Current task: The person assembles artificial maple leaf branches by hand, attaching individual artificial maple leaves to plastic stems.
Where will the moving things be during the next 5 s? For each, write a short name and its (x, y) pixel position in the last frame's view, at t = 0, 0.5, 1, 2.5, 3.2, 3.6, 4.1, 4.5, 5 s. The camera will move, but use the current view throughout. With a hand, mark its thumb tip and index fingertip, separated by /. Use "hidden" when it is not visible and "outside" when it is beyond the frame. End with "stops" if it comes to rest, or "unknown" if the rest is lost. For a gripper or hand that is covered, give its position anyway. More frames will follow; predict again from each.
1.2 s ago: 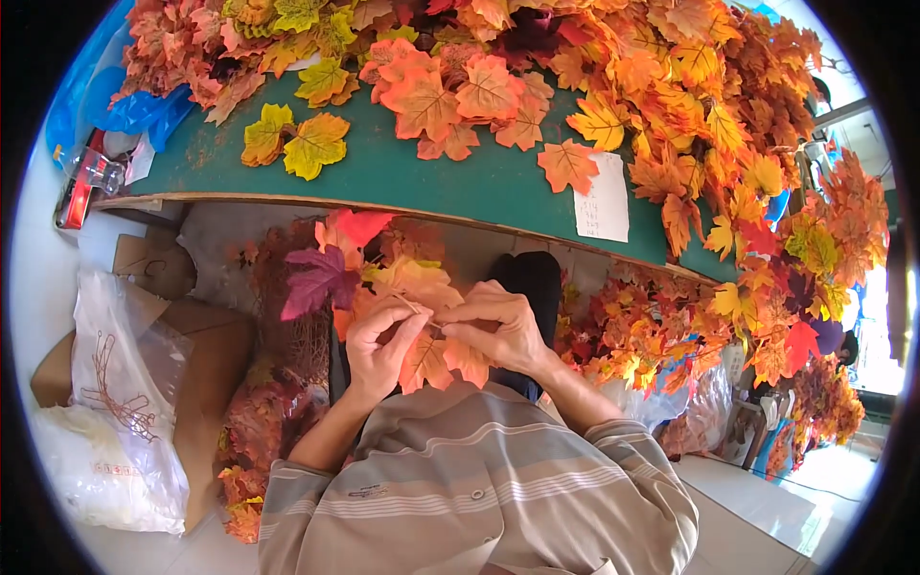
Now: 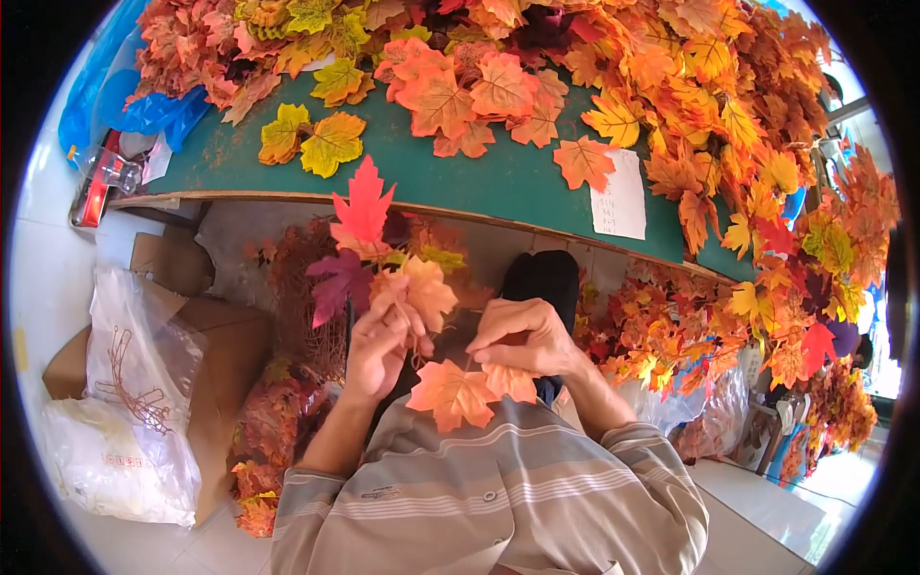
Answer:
multicolored artificial maple leaf branch: (398, 287) (403, 285) (407, 291) (404, 279) (389, 272) (432, 290) (408, 260) stops
left hand: (402, 323)/(406, 278) (423, 324)/(416, 269) (440, 341)/(423, 280) (438, 329)/(447, 304) (404, 309)/(412, 296) (439, 328)/(439, 310) (418, 299)/(422, 288) stops
right hand: (478, 351)/(472, 341) (454, 356)/(448, 346) (457, 356)/(455, 347) (448, 315)/(445, 314) (469, 299)/(458, 298) (459, 334)/(460, 334) (655, 190)/(654, 179) (686, 97)/(685, 96) (662, 108)/(659, 101)

